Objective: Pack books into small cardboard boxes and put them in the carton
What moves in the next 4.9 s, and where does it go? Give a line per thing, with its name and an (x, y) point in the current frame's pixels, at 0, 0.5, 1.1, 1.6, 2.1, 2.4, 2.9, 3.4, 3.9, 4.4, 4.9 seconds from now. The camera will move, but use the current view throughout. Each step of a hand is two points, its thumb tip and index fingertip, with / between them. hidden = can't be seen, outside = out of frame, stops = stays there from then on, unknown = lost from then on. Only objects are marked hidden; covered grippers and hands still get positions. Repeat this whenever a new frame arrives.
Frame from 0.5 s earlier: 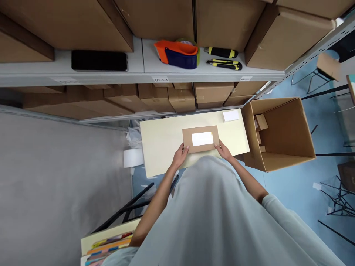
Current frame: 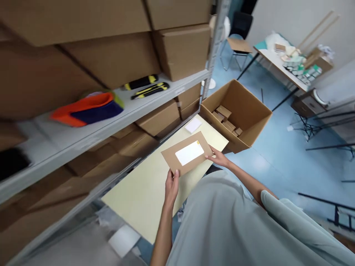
small cardboard box with white label: (187, 154) (211, 131) (235, 122) (231, 130) (235, 121) stops
left hand: (177, 169)/(177, 164) (205, 134)/(200, 131) (233, 114)/(227, 116) (230, 121)/(225, 120) (233, 116)/(229, 113) (234, 122)/(230, 121) (233, 115)/(230, 114) (201, 164)/(200, 164) outside outside outside
right hand: (205, 156)/(204, 144) (234, 135)/(232, 127) (247, 122)/(244, 124) (238, 129)/(237, 131) (240, 122)/(242, 126) (239, 123)/(239, 126) (241, 113)/(237, 116) (218, 137)/(210, 136) outside outside outside

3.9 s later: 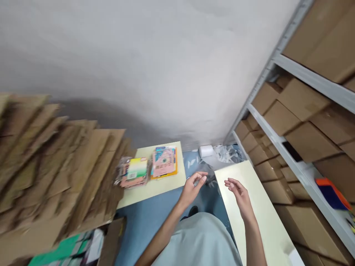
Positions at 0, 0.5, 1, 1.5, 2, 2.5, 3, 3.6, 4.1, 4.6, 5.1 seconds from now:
pink paperback book: (164, 162) (164, 162) (164, 162) (163, 163) (164, 167) (207, 178) (252, 202) (274, 214) (278, 213) (264, 199) (263, 205)
left hand: (206, 177)/(202, 183) (148, 176)/(149, 189) (141, 174)/(144, 179) (156, 175)/(155, 172) unknown
right hand: (230, 183)/(227, 180) (184, 165)/(182, 165) (165, 165)/(169, 168) (167, 170)/(170, 168) (172, 171)/(173, 171) (210, 192)/(214, 191) (261, 214)/(256, 212) (286, 230)/(280, 227) (283, 222)/(278, 220) (266, 208)/(270, 205) (274, 217)/(272, 218)

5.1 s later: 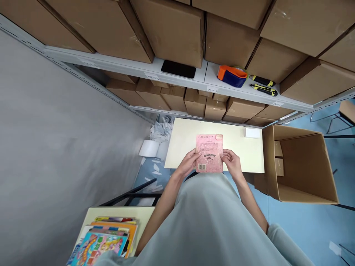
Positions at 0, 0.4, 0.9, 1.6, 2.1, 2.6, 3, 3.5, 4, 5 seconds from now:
pink paperback book: (209, 153) (211, 152) (199, 160) (204, 158) (209, 151) (208, 154) (207, 154) (209, 154) (209, 146) (209, 147)
right hand: (220, 154)/(221, 152) (221, 153)/(222, 151) (205, 160)/(204, 154) (213, 161)/(213, 158) (217, 156)/(217, 153) (217, 154)/(216, 154) (219, 153)/(216, 153) (220, 150)/(219, 152) (217, 149)/(217, 149) (220, 147)/(220, 150)

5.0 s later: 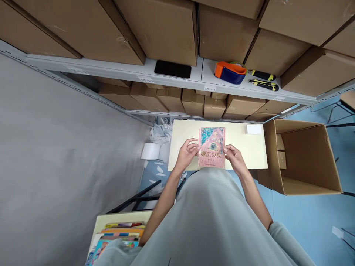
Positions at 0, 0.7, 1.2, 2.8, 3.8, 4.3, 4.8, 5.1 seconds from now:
pink paperback book: (211, 148) (211, 144) (212, 144) (182, 134) stops
translucent white foam wrap sheet: hidden hidden hidden hidden (195, 155) (201, 159) (221, 153) (219, 159)
left hand: (201, 147)/(199, 142) (211, 148)/(210, 149) (197, 144)/(200, 145) (173, 138)/(172, 133) (168, 160)/(170, 160) (174, 163)/(175, 164) (199, 157)/(200, 157) (199, 158)/(201, 158)
right hand: (224, 149)/(223, 151) (210, 157)/(215, 146) (228, 146)/(227, 146) (193, 138)/(192, 137) (218, 153)/(218, 154) (227, 157)/(227, 158) (254, 155)/(254, 156) (250, 157)/(249, 158)

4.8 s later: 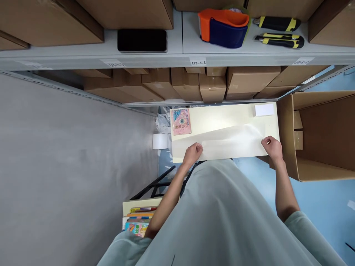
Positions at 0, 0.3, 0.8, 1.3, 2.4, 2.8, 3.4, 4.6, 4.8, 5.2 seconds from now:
pink paperback book: (181, 121) (181, 121) (181, 121) (181, 121) (181, 121) (181, 121) (181, 121) (201, 112) (219, 117) (244, 138)
translucent white foam wrap sheet: (225, 142) (222, 147) (210, 144) (205, 141) (209, 142) (212, 142) (209, 135) (221, 134) stops
left hand: (200, 148)/(202, 148) (202, 148)/(204, 148) (175, 143)/(178, 142) (164, 137)/(166, 134) (173, 150)/(173, 149) unknown
right hand: (263, 141)/(263, 143) (258, 143)/(258, 144) (253, 143)/(255, 143) (254, 137)/(255, 137) (259, 144)/(259, 143) (259, 140)/(258, 141) (246, 136)/(252, 131) (201, 121)/(205, 118) (226, 124)/(229, 121) (255, 141)/(254, 143)

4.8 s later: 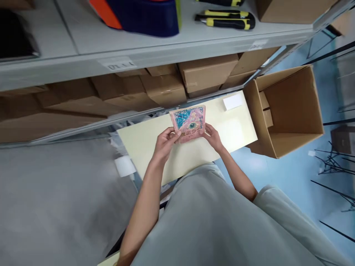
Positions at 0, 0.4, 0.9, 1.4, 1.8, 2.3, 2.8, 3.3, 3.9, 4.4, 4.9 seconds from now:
pink paperback book: (189, 123) (223, 135) (229, 133) (229, 132) (230, 132) (231, 132) (235, 131) (224, 132) (216, 136) (215, 138) (216, 139)
translucent white foam wrap sheet: (189, 154) (189, 154) (189, 154) (200, 154) (196, 155) (196, 155) (193, 156) (193, 159) (183, 158) (182, 158) (179, 160)
left hand: (181, 132)/(180, 131) (220, 141)/(218, 143) (224, 138)/(223, 139) (224, 137)/(222, 139) (224, 137)/(224, 140) (224, 138)/(224, 140) (229, 139)/(228, 140) (225, 141)/(226, 140) (212, 141)/(213, 145) (208, 142)/(208, 144) (206, 143)/(207, 139)
right hand: (199, 132)/(201, 124) (234, 138)/(234, 138) (240, 138)/(238, 138) (242, 132)/(241, 132) (244, 131)/(242, 132) (241, 129)/(242, 131) (242, 131)/(243, 133) (227, 140)/(226, 140) (213, 149)/(212, 145) (221, 137)/(225, 135) (222, 136)/(226, 136)

